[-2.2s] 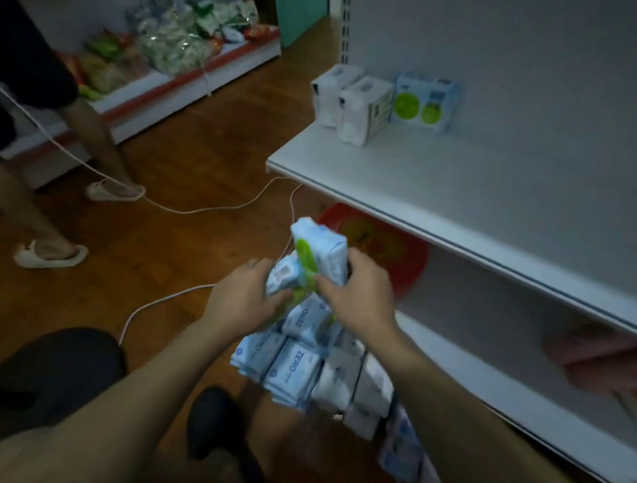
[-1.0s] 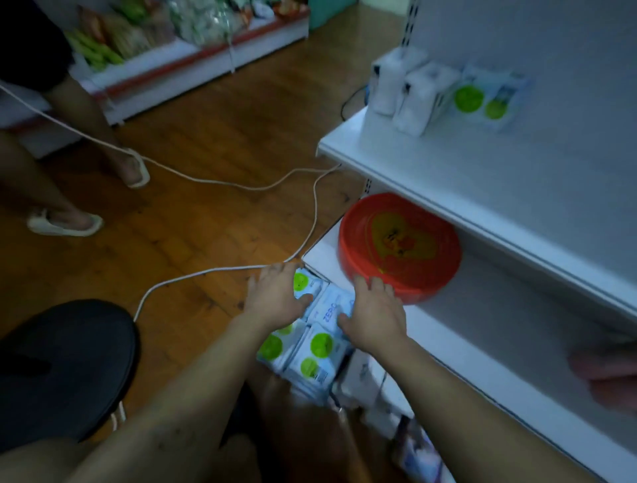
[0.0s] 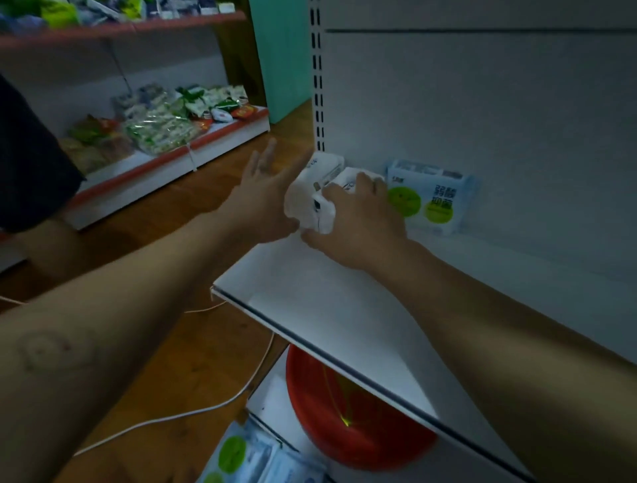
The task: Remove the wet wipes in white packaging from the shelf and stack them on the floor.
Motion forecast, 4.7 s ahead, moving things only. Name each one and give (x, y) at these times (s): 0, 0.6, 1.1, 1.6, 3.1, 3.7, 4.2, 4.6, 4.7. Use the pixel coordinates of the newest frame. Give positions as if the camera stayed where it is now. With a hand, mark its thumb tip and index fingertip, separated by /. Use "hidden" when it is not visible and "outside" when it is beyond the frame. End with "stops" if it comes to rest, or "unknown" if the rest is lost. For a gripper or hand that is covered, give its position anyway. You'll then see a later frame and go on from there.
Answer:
white wipes pack: (312, 184) (335, 265) outside outside outside outside outside stops
white wipes pack: (343, 194) (391, 291) outside outside outside outside outside outside outside
left hand: (298, 229)/(308, 148) (344, 301)/(332, 253) outside outside outside outside outside outside outside
right hand: (302, 229)/(324, 179) (407, 322)/(433, 309) outside outside outside outside outside outside outside

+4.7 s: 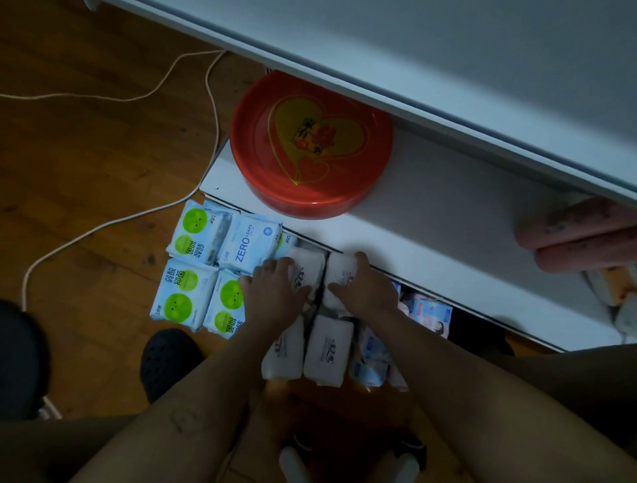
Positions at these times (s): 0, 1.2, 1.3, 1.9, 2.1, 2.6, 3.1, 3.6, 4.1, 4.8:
white wipes pack: (306, 271) (299, 283) stops
blue wipes pack with green circles: hidden outside outside outside outside outside outside (179, 205) (162, 228) (191, 228)
blue ZERO wipes pack: hidden outside outside outside outside outside outside (294, 164) (249, 244) (247, 226)
left hand: (307, 283)/(289, 259) outside outside outside outside outside outside (149, 259)/(132, 209) (143, 253)/(129, 248) (193, 246)/(189, 237)
right hand: (329, 281)/(358, 252) outside outside outside outside outside unknown

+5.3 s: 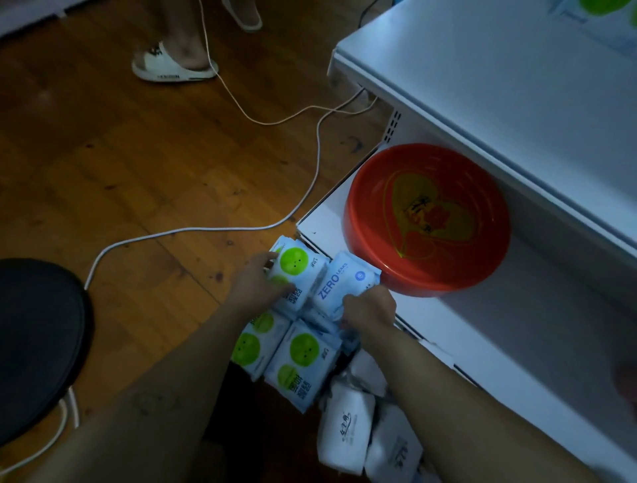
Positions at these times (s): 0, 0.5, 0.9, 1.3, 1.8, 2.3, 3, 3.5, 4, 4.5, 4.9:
blue wipes pack with green circles: (294, 272) (310, 282) (297, 274) stops
blue ZERO wipes pack: (343, 285) (349, 312) (352, 306) stops
blue wipes pack with green circles: (607, 14) (607, 14) (607, 14) (607, 14) (607, 14) outside outside outside outside outside (259, 357)
blue wipes pack with green circles: outside outside outside outside outside outside outside outside outside outside (344, 428)
left hand: (297, 289)/(278, 257) (310, 298)/(295, 260) (360, 280)/(351, 235) outside outside outside outside outside unknown
right hand: (349, 301)/(358, 296) (363, 307)/(390, 291) (451, 309)/(460, 272) outside outside outside outside outside outside outside (390, 432)/(396, 409)

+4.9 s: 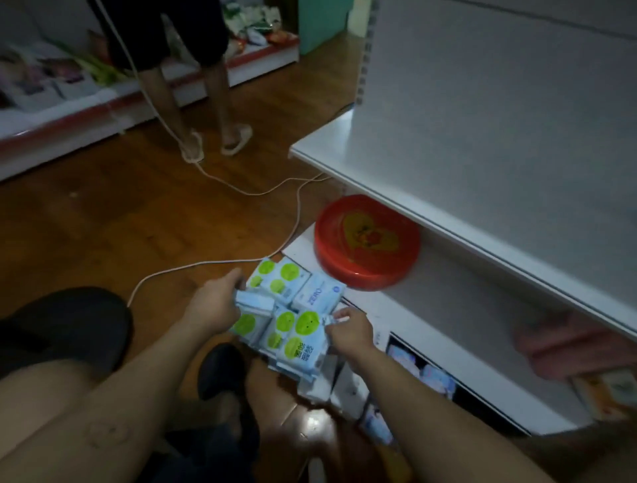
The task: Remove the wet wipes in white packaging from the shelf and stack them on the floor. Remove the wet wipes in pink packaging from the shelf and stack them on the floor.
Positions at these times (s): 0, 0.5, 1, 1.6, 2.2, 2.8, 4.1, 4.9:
blue wipes pack with green circles: (254, 302) (250, 311) (258, 307) hidden hidden hidden hidden (243, 312)
blue wipes pack with green circles: (304, 339) (284, 327) (285, 329) (278, 324) stops
white wipes pack: outside outside outside outside outside outside (366, 262) (344, 309)
white wipes pack: outside outside outside outside outside outside (418, 262) (372, 318)
left hand: (237, 308)/(238, 292) (245, 339)/(237, 323) (257, 322)/(250, 312) (285, 305)/(284, 285) (515, 235)/(517, 199) outside (388, 287)/(357, 257) (351, 320)/(331, 293)
right hand: (327, 331)/(331, 322) (301, 323)/(304, 315) (293, 325)/(309, 314) (324, 289)/(343, 261) (560, 235)/(603, 203) outside (410, 286)/(434, 255) (358, 332)/(385, 330)

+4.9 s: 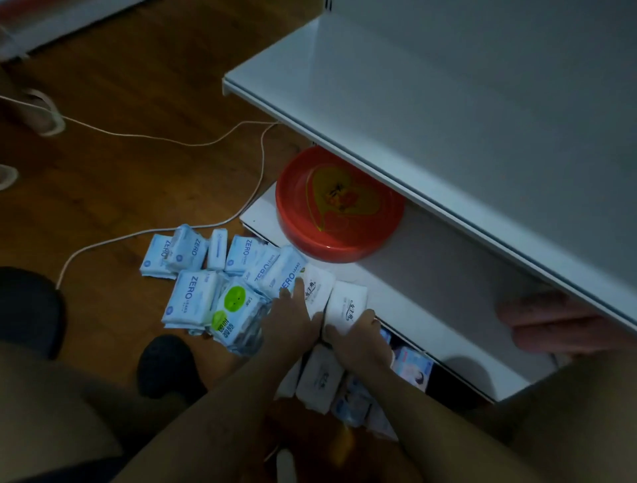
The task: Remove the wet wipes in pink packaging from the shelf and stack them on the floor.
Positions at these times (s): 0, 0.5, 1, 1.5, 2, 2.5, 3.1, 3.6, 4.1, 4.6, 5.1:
blue wipes pack with green circles: (187, 248) (187, 248) (187, 248) (187, 248) (187, 248) (187, 248) (187, 248) (174, 235) (180, 221) (185, 185) (362, 253)
white wipes pack: (315, 289) (316, 293) (315, 300) (307, 300) stops
white wipes pack: (345, 305) (351, 309) (350, 320) stops
blue wipes pack with green circles: (158, 257) (158, 257) (158, 257) (158, 257) (158, 257) (154, 253) (149, 248) (168, 256) (166, 239) (162, 201) (300, 256)
left hand: (321, 309)/(297, 275) (324, 319)/(302, 282) (327, 318)/(316, 268) (291, 332)/(278, 273) (265, 326)/(253, 283) (137, 265)/(127, 243) (145, 263)/(138, 259) (169, 263)/(155, 256) (172, 247)/(156, 241) (173, 214)/(152, 204) (292, 258)/(264, 237)
right hand: (327, 325)/(360, 319) (345, 328)/(371, 324) (362, 314)/(392, 288) (404, 330)/(424, 252) (343, 348)/(351, 287) (185, 277)/(195, 233) (166, 258)/(177, 237) (166, 258)/(174, 245) (192, 236)/(193, 223) (205, 201)/(214, 179) (357, 274)/(362, 247)

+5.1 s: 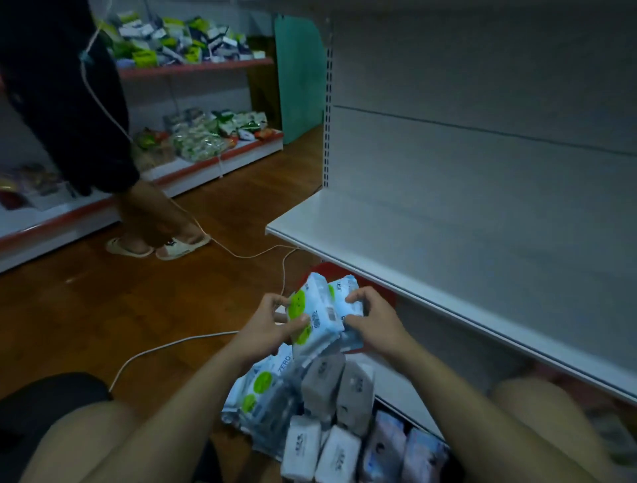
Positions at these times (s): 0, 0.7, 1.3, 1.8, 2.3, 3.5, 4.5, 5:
blue wipes pack with green circles: (345, 304) (418, 295) (457, 272) (388, 223) (371, 205) (360, 207) (356, 192) (350, 191)
blue wipes pack with green circles: (314, 317) (402, 339) (457, 313) (386, 248) (348, 208) (353, 190) (348, 177) (337, 175)
left hand: (309, 313)/(293, 306) (388, 333)/(380, 303) (443, 307)/(428, 269) (372, 251)/(360, 230) (342, 204)/(324, 201) (337, 198)/(321, 190) (359, 199)/(337, 168) (343, 197)/(337, 171)
right hand: (347, 323)/(348, 306) (428, 319)/(428, 304) (466, 289)/(462, 279) (410, 233)/(413, 219) (365, 214)/(380, 194) (358, 208)/(360, 200) (375, 212)/(380, 201) (382, 222)/(392, 205)

